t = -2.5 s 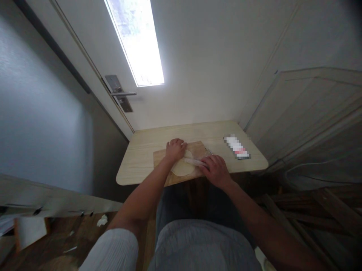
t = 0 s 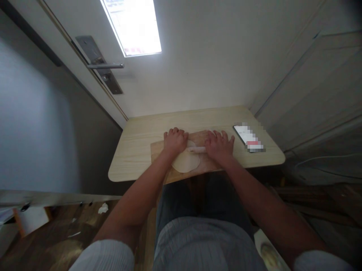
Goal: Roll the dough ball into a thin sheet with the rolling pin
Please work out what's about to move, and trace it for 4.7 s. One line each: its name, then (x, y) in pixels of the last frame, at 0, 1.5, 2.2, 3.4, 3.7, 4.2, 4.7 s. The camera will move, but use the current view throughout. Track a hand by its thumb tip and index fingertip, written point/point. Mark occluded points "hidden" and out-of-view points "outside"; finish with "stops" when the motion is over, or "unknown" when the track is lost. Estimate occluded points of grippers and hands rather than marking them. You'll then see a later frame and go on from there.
wooden rolling pin: (199, 150) (200, 150) (199, 143) (203, 158) (201, 153) (198, 145) (197, 140)
left hand: (187, 134)/(185, 136) (191, 139)/(189, 133) (190, 126)/(187, 126) (192, 157)/(188, 145) (192, 146)/(187, 138) (191, 135)/(190, 131) (187, 121)/(184, 124)
right hand: (208, 139)/(209, 132) (200, 145)/(206, 137) (202, 131)/(206, 126) (202, 163)/(208, 150) (200, 151)/(206, 142) (198, 136)/(202, 129) (196, 127)/(202, 122)

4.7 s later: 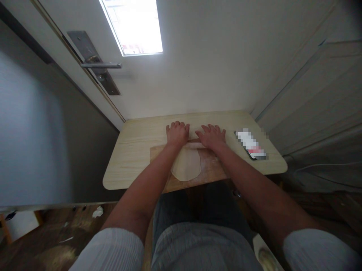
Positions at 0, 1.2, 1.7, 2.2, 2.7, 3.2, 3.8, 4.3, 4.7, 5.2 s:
wooden rolling pin: (198, 145) (202, 162) (204, 174) (201, 157) (202, 155) (205, 157) (207, 159) (211, 159) (204, 145) (214, 136)
left hand: (188, 126)/(185, 128) (193, 159)/(189, 147) (192, 180)/(187, 162) (192, 153)/(188, 141) (183, 141)/(181, 135) (173, 167)/(169, 167) (172, 161)/(168, 155) unknown
right hand: (197, 132)/(203, 126) (202, 165)/(209, 152) (204, 187)/(210, 169) (198, 156)/(205, 144) (200, 157)/(201, 150) (210, 164)/(210, 158) (213, 167)/(213, 160) (216, 169)/(216, 161) (210, 152)/(210, 146) (217, 140)/(218, 135)

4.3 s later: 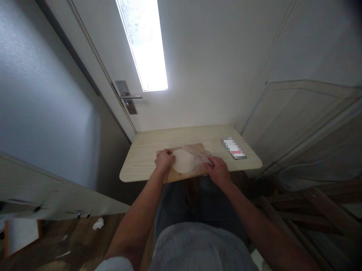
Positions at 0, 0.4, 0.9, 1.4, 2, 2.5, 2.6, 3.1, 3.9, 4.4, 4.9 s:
wooden rolling pin: (201, 156) (197, 146) (204, 141) (216, 145) (200, 156) (199, 157) (198, 159) (189, 161) (188, 156) (189, 160) (189, 159)
flat round dough sheet: (183, 158) (183, 157) (184, 155) (195, 162) (186, 162) stops
right hand: (205, 163)/(206, 158) (201, 151)/(201, 148) (206, 143)/(207, 140) (220, 152)/(222, 148) (205, 160)/(205, 157) (203, 162)/(203, 159) (203, 164)/(202, 160) (194, 163)/(193, 158) (192, 148)/(193, 142) (195, 159)/(197, 152) (194, 158)/(197, 151)

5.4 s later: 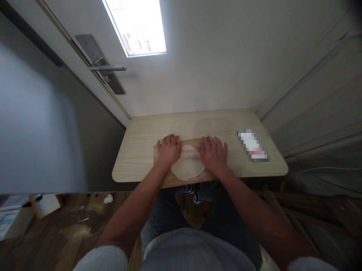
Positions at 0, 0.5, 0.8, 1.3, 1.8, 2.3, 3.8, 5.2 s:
wooden rolling pin: (193, 154) (195, 165) (197, 160) (200, 159) (201, 159) (200, 160) (173, 154) (164, 158)
flat round dough sheet: (188, 163) (188, 163) (188, 163) (188, 163) (179, 164) stops
left hand: (179, 142)/(179, 138) (179, 159)/(178, 152) (171, 157)/(169, 150) (177, 155)/(174, 156) (166, 157)/(165, 152) (169, 154)/(168, 153) (161, 162)/(162, 155) (182, 152)/(182, 147)
right hand: (200, 147)/(203, 139) (204, 172)/(205, 163) (207, 170)/(209, 162) (207, 169)/(209, 163) (209, 167)/(211, 161) (190, 161)/(188, 153) (190, 159)/(190, 154) (196, 154)/(195, 155)

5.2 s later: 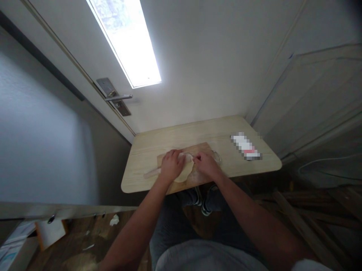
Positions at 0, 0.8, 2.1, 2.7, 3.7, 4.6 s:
wooden rolling pin: (167, 166) (170, 168) (179, 161) (187, 164) (186, 161) (188, 168)
left hand: (182, 158)/(182, 154) (167, 173)/(168, 168) (178, 165)/(177, 161) (174, 165)/(174, 159) (175, 160)/(174, 154) (176, 167)/(174, 159)
right hand: (195, 159)/(195, 161) (194, 159)/(194, 161) (198, 141)/(198, 143) (197, 159)/(195, 158) (191, 155)/(192, 147) (192, 170)/(194, 163)

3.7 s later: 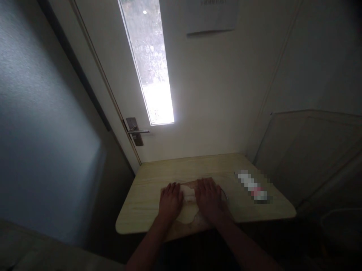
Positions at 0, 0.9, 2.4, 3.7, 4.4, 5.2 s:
wooden rolling pin: (191, 196) (194, 205) (215, 204) (200, 211) (196, 206) (195, 199)
flat round dough sheet: (186, 205) (186, 205) (199, 212) stops
left hand: (180, 194)/(180, 187) (181, 202)/(179, 193) (192, 233)/(188, 213) (185, 199)/(183, 193) (185, 191)/(184, 188) (184, 185)/(182, 188)
right hand: (198, 189)/(198, 181) (198, 208)/(200, 199) (218, 211)/(220, 206) (203, 216)/(204, 207) (202, 196)/(203, 187) (200, 188)/(201, 183)

